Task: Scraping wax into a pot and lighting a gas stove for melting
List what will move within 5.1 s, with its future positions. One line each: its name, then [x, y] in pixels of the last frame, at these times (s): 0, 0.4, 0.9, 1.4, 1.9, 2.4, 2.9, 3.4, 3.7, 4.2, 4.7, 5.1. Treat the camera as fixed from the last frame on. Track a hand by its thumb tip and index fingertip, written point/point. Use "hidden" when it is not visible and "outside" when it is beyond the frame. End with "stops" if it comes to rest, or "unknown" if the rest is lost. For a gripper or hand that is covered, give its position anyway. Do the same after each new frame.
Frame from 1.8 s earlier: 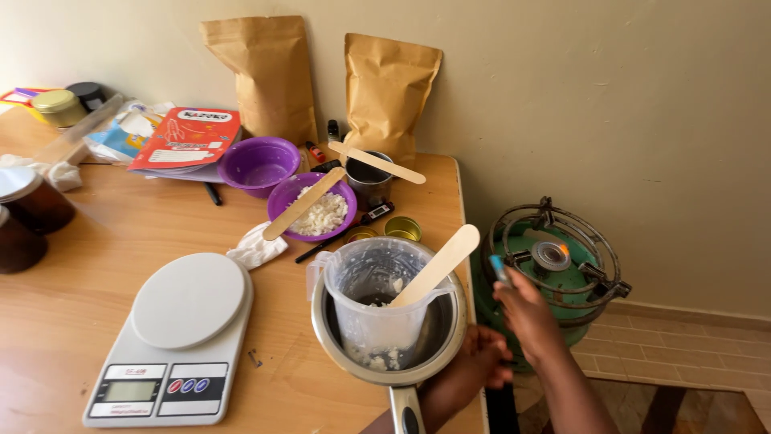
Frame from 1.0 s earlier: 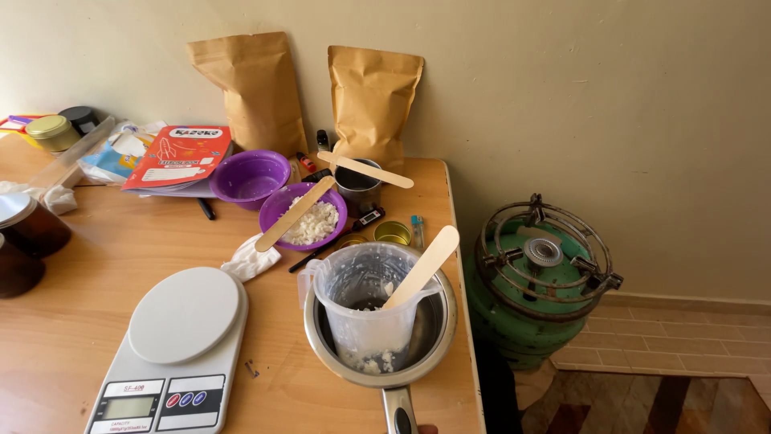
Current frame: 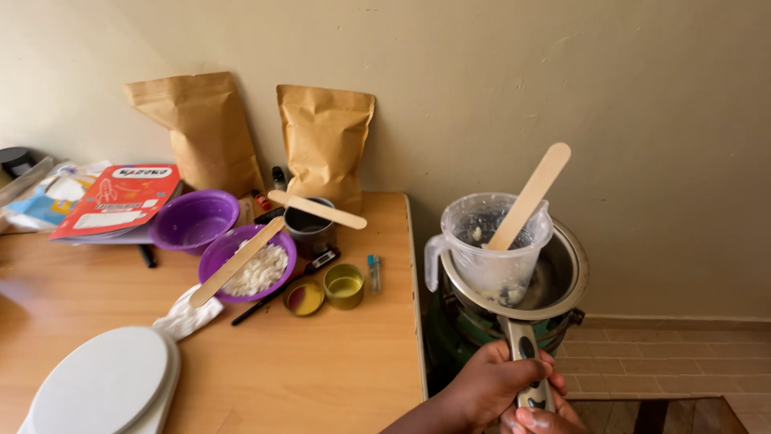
steel saucepan with long handle: [513, 277] [517, 249] [526, 241] [524, 242] [529, 247] [532, 251] [526, 236] stops
clear plastic measuring jug: [494, 246] [502, 227] [521, 222] [528, 228] [524, 230] [524, 231] [533, 225] stops
wooden stirring stick: [529, 198] [523, 189] [535, 184] [548, 195] [540, 189] [536, 187] [559, 201] [557, 204] [541, 216] [553, 208] [542, 214] [539, 224]
left hand: [549, 368]/[550, 367] [542, 315]/[545, 321] [551, 309]/[559, 315] [554, 305]/[558, 316] [523, 275]/[525, 301] [485, 240]/[467, 242] [487, 243]/[480, 230] [480, 252]/[480, 239] [485, 249]/[484, 234] [487, 250]/[486, 236] [485, 252]/[479, 237] [482, 248]/[477, 236]
right hand: [532, 408]/[528, 380] [527, 349]/[527, 329] [539, 340]/[548, 327] [544, 339]/[548, 326] [548, 334]/[528, 324] [573, 324]/[535, 322] [633, 293]/[628, 284] [576, 205]/[591, 189] [551, 218]/[549, 215] [573, 210]/[575, 213] [558, 221]/[556, 218] [556, 227]/[555, 216]

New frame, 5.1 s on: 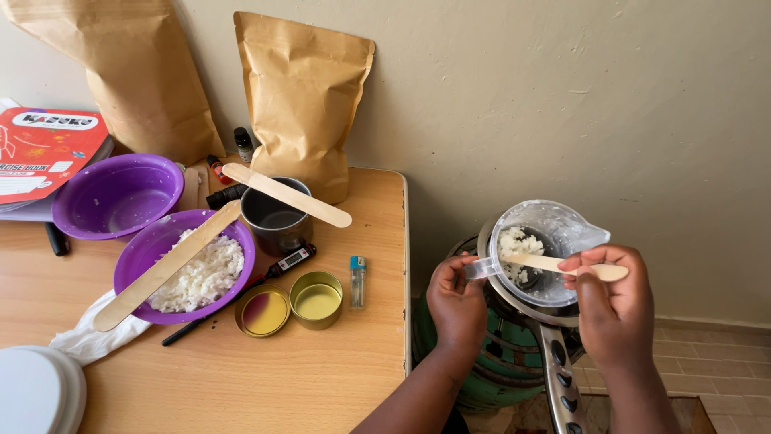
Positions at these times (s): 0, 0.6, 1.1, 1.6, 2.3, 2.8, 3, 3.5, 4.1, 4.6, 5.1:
clear plastic measuring jug: [542, 253] [544, 257] [543, 259] [545, 261] [554, 267] [551, 265] [552, 265] [551, 262] stops
wooden stirring stick: [566, 266] [584, 275] [564, 260] [567, 275] [610, 271] [572, 268] [570, 271] [602, 267] [582, 267] [555, 281] [567, 271]
left hand: [480, 276]/[475, 261] [473, 275]/[471, 262] [480, 273]/[472, 265] [482, 269]/[471, 262] [488, 270]/[477, 254] [485, 269]/[482, 263] [486, 268]/[484, 262] [486, 266]/[483, 261] [497, 288]/[497, 282] [497, 263]/[486, 287] [496, 269]/[483, 288]
right hand: [586, 272]/[588, 258] [597, 282]/[599, 267] [582, 270]/[591, 259] [585, 275]/[594, 264] [628, 272]/[658, 263] [584, 274]/[600, 263] [586, 276]/[598, 263] [630, 253]/[628, 259] [612, 258]/[607, 250] [574, 278]/[571, 267] [585, 277]/[579, 268]

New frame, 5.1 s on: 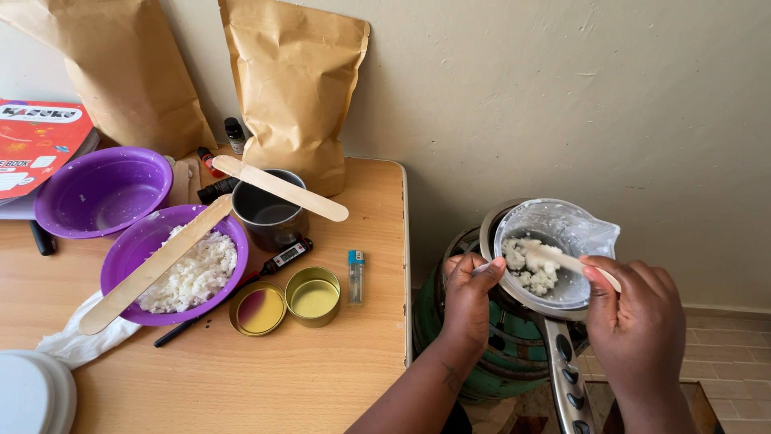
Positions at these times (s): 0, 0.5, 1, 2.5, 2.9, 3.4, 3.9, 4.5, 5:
wooden stirring stick: [573, 264] [575, 282] [565, 283] [568, 270] [570, 276] [612, 266] [556, 272] [595, 264] [584, 261]
right hand: [593, 270]/[586, 260] [604, 281]/[592, 267] [596, 292]/[579, 279] [596, 281]/[588, 266] [601, 275]/[592, 265] [650, 269]/[640, 262] [573, 279]/[565, 263] [628, 267]/[624, 263] [609, 267]/[603, 256]

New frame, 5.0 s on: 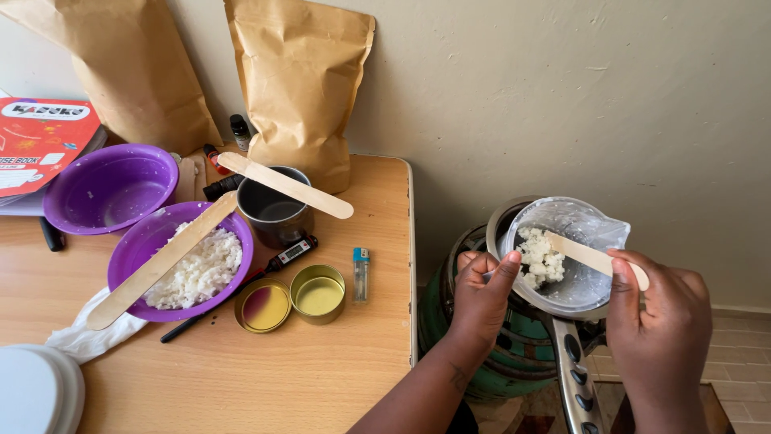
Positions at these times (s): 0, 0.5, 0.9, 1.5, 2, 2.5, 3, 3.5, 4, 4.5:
clear plastic measuring jug: [564, 253] [566, 254] [567, 254] [564, 253] [562, 248] [559, 241] [551, 230] stops
wooden stirring stick: [594, 259] [608, 264] [583, 286] [604, 264] [593, 270] [575, 261] [554, 250] stops
left hand: [513, 255]/[494, 286] [515, 256]/[496, 283] [513, 255]/[495, 286] [514, 256]/[496, 283] [519, 263]/[506, 254] [500, 260]/[501, 257] [497, 257]/[497, 255] [504, 259]/[500, 252] stops
right hand: [621, 266]/[614, 255] [659, 270]/[649, 259] [633, 295]/[600, 276] [635, 267]/[631, 263] [633, 267]/[617, 258] [609, 277]/[610, 254] [650, 345]/[662, 321] [514, 417]/[512, 404] [498, 341]/[517, 320] [487, 337]/[519, 318]

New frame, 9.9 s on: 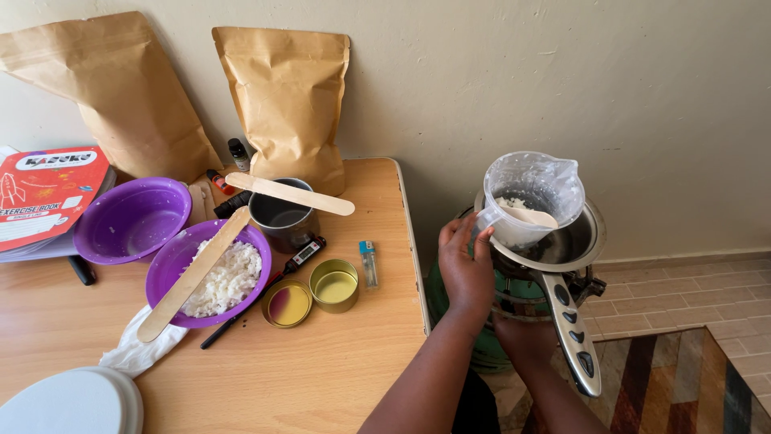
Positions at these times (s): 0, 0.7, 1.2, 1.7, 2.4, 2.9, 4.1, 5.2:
clear plastic measuring jug: [531, 200] [531, 199] [530, 199] [533, 199] [546, 209] [552, 210] [544, 217] [540, 214]
wooden stirring stick: [529, 216] [533, 214] [531, 214] [534, 217] [526, 232] [532, 235] [558, 200] [548, 213]
right hand: [493, 299]/[518, 285] [493, 301]/[515, 284] [495, 302]/[517, 292] [496, 302]/[522, 288] [577, 337]/[583, 333] [546, 279]/[556, 231] [578, 199]/[573, 187] [560, 220]/[553, 208]

